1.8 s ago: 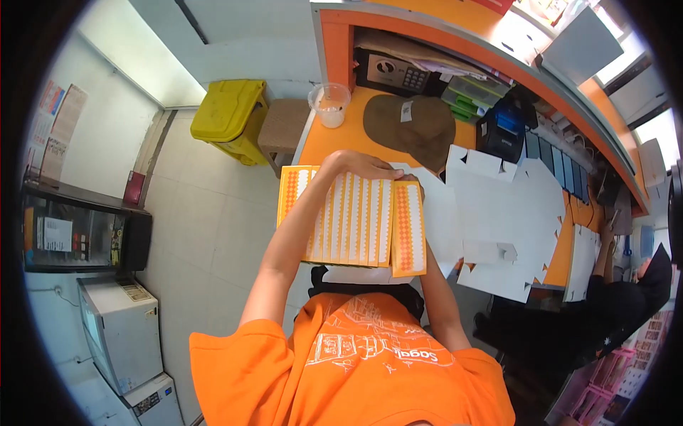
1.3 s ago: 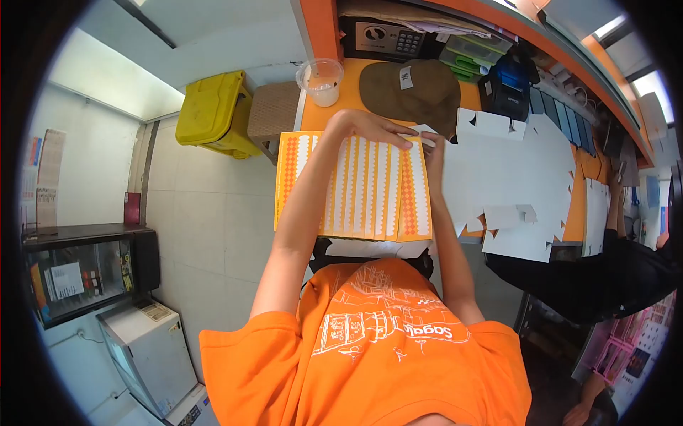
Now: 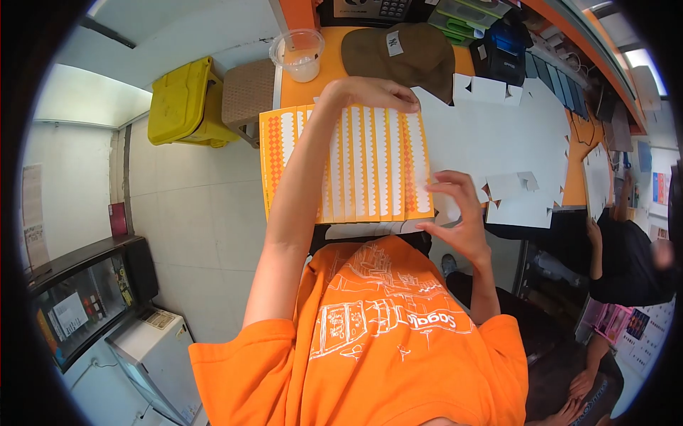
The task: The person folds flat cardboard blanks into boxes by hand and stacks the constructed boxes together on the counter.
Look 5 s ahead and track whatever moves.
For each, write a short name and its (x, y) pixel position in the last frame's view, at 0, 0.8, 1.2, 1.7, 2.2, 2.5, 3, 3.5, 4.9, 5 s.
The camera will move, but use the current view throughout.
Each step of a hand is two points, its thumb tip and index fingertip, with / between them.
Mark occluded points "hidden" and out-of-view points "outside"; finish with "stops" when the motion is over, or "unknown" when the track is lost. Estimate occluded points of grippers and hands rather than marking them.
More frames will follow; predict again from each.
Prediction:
stack of nested yellow patterned cardboard boxes: (339, 166) (343, 152) (324, 144) (327, 139) (319, 139) (312, 134) (338, 146) (334, 150) (322, 165) (322, 165)
yellow patterned cardboard box with white lid: (426, 165) (426, 155) (414, 138) (412, 139) (407, 138) (393, 125) (417, 139) (425, 142) (433, 173) (433, 173)
white cardboard box blank with orange, yellow and green print: (508, 147) (508, 147) (508, 147) (508, 147) (508, 147) (508, 147) (508, 147) (508, 147) (527, 128) (556, 134)
left hand: (418, 113)/(416, 113) (421, 110)/(410, 109) (420, 100)/(403, 105) (425, 105)/(403, 105) (420, 112)/(406, 108) (422, 108)/(406, 109) (422, 106)/(409, 112) (416, 99)/(393, 106) (420, 98)/(407, 90) (431, 88)/(426, 82)
right hand: (422, 218)/(427, 193) (409, 211)/(405, 200) (411, 230)/(409, 194) (391, 223)/(404, 205) (396, 225)/(404, 216) (427, 178)/(426, 165) (399, 168)/(407, 141) (423, 160)/(430, 138) (532, 156)/(531, 151) (565, 172)/(567, 165)

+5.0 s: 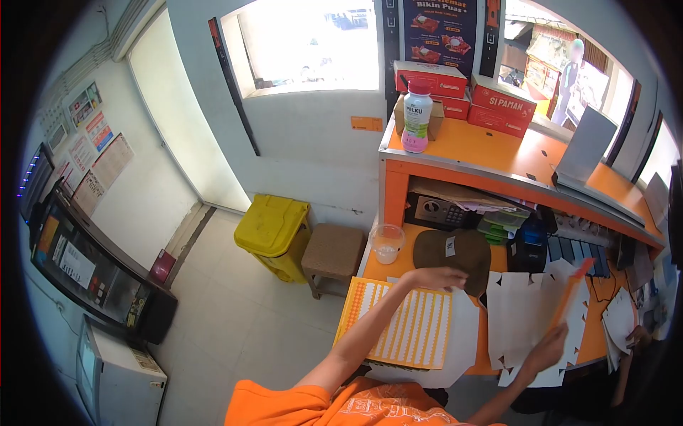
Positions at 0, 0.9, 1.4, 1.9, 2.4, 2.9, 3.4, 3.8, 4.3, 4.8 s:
white cardboard box blank with orange, yellow and green print: (566, 302) (560, 313) (539, 317) (519, 328) (519, 338) (515, 343) (502, 223) (500, 219) (511, 232) (548, 297)
left hand: (465, 283)/(465, 278) (519, 299)/(534, 275) (524, 310)/(542, 298) (523, 321)/(543, 316) (522, 324)/(542, 321) (513, 335)/(530, 333) (482, 232)/(491, 195) (494, 230)/(511, 226) (518, 276)/(529, 271) (476, 300)/(508, 259)
right hand: (559, 329)/(563, 323) (628, 343)/(637, 322) (586, 285)/(599, 249) (530, 320)/(544, 306) (528, 318)/(542, 306) (520, 331)/(536, 313) (456, 321)/(479, 307) (476, 295)/(496, 275) (501, 297)/(510, 291) (566, 280)/(576, 270)

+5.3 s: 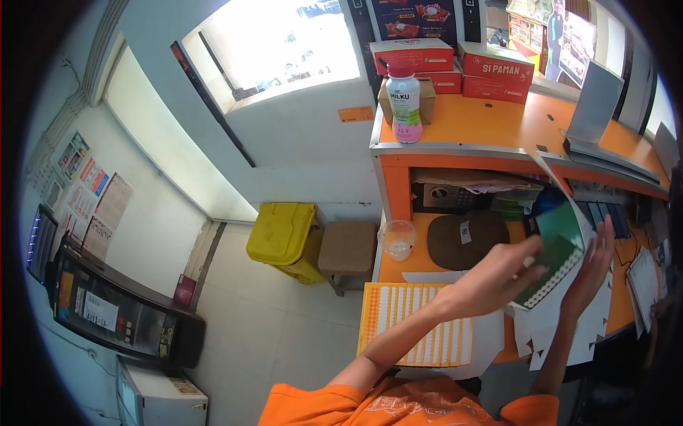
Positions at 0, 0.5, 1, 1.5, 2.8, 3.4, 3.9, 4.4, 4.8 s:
white cardboard box blank with orange, yellow and green print: (557, 250) (565, 243) (516, 224) (515, 224) (548, 261) (595, 300) (535, 339) (543, 336) (543, 344)
left hand: (540, 277)/(543, 260) (524, 265)/(530, 214) (540, 298)/(556, 271) (546, 294)/(561, 287) (523, 340)/(531, 324) (553, 351)/(556, 342) (530, 383)/(533, 375) (543, 375)/(531, 373) (557, 347)/(549, 321)
right hand: (595, 254)/(605, 225) (502, 342)/(518, 346) (527, 336)/(566, 318) (535, 330)/(554, 312) (567, 333)/(580, 291) (631, 336)/(635, 315) (543, 357)/(553, 345) (540, 373)/(548, 354) (548, 353)/(553, 341)

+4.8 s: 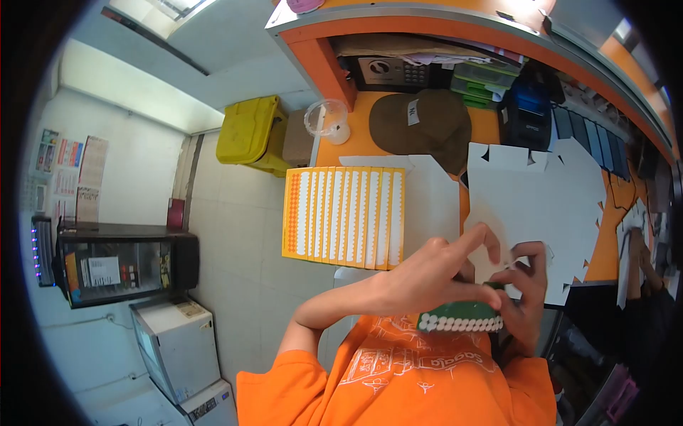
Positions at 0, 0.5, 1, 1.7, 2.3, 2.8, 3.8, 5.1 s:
stack of nested yellow patterned cardboard boxes: (344, 216) (344, 216) (352, 228) (360, 224) (356, 227) stops
white cardboard box blank with orange, yellow and green print: (475, 282) (464, 216) (453, 216) (441, 215) (439, 218) (435, 239) (409, 260) (404, 256)
left hand: (491, 296)/(487, 251) (407, 169)/(409, 148) (404, 182)/(403, 172) (420, 180)/(428, 171) (416, 177)/(425, 176) (427, 184)/(429, 187) (435, 216)/(428, 214) (433, 217)/(428, 212)
right hand: (481, 298)/(496, 279) (481, 263)/(481, 250) (469, 263)/(459, 241) (436, 268)/(434, 256) (435, 261)/(431, 254) (412, 293)/(417, 282) (385, 293)/(387, 286) (409, 309)/(417, 308)

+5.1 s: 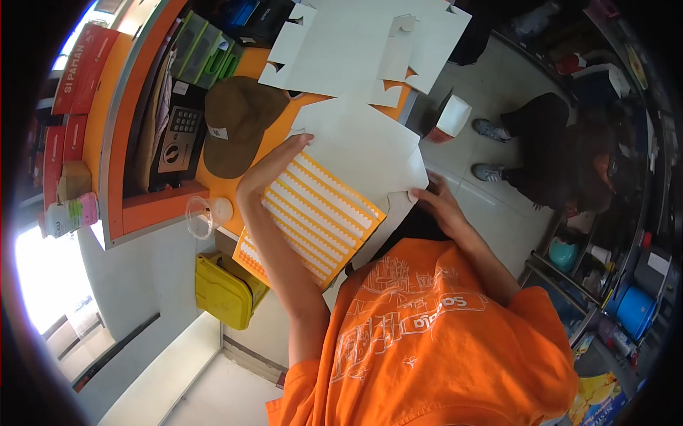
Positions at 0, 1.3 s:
stack of nested yellow patterned cardboard boxes: (309, 218) (497, 160)
white cardboard box blank with orange, yellow and green print: (349, 179) (532, 145)
left hand: (305, 137)/(309, 141) (373, 181)/(360, 162)
right hand: (416, 189)/(421, 179) (536, 178)/(538, 176)

